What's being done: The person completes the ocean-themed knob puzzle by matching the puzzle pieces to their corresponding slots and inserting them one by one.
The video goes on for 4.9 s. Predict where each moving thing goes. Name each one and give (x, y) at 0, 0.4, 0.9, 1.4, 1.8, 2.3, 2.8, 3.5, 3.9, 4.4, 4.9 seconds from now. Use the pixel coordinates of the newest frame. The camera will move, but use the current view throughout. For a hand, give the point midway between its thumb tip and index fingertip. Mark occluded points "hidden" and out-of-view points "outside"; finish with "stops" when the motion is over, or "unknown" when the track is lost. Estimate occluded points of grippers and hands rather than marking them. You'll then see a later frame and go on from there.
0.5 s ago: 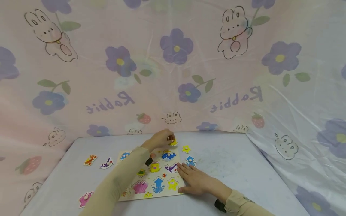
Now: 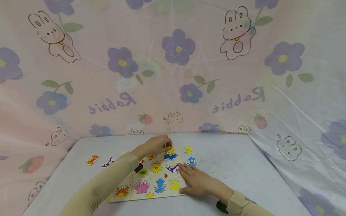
yellow octopus puzzle piece: (170, 150) (165, 158) (157, 167) stops
left hand: (172, 150) (167, 159) (160, 166) (158, 169) (159, 169) (159, 169) (153, 166) (118, 157) (108, 162) (109, 165) (112, 166)

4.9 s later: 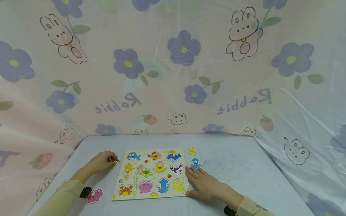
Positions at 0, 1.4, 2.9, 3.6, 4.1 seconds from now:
purple whale puzzle piece: (115, 161) (133, 150) (177, 168) stops
left hand: (117, 164) (137, 155) (179, 170) (180, 174) (180, 174)

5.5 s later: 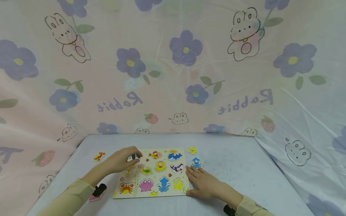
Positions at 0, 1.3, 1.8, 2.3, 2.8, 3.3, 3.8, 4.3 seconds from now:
orange crab puzzle piece: (99, 157) (100, 156) (100, 156) (102, 159) (112, 166) (123, 179) (127, 185) (127, 187)
left hand: (141, 161) (100, 156) (100, 157) (102, 159) (112, 167) (122, 180) (127, 187) (128, 189)

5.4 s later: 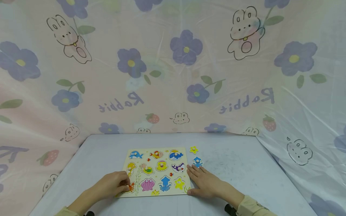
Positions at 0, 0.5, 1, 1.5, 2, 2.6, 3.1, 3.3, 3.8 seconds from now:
pink shell puzzle piece: (98, 193) (98, 193) (98, 193) (98, 193) (100, 193) (103, 191) (118, 186) (126, 185) (140, 185)
left hand: (130, 190) (130, 190) (123, 186) (105, 190) (99, 195) (102, 193) (118, 188) (126, 187) (141, 186)

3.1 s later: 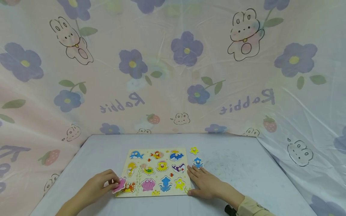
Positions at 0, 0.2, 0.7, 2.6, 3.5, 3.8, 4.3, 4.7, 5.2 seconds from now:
pink shell puzzle piece: (119, 185) (127, 185) (141, 185) (149, 185) stops
left hand: (118, 188) (127, 187) (141, 186) (151, 186) (140, 182) (130, 180) (129, 186) stops

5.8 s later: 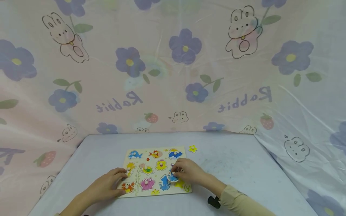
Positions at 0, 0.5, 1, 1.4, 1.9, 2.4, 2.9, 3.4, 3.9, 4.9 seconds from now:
blue squid puzzle piece: (174, 176) (165, 183) stops
yellow starfish puzzle piece: (193, 149) (193, 149) (193, 149) (193, 149) (193, 149) (193, 149) (193, 148) (192, 149) (192, 149) (187, 161)
right hand: (174, 175) (166, 181) (164, 184) (164, 184) (165, 180) (181, 156) (194, 149) (194, 149) (194, 149) (188, 161)

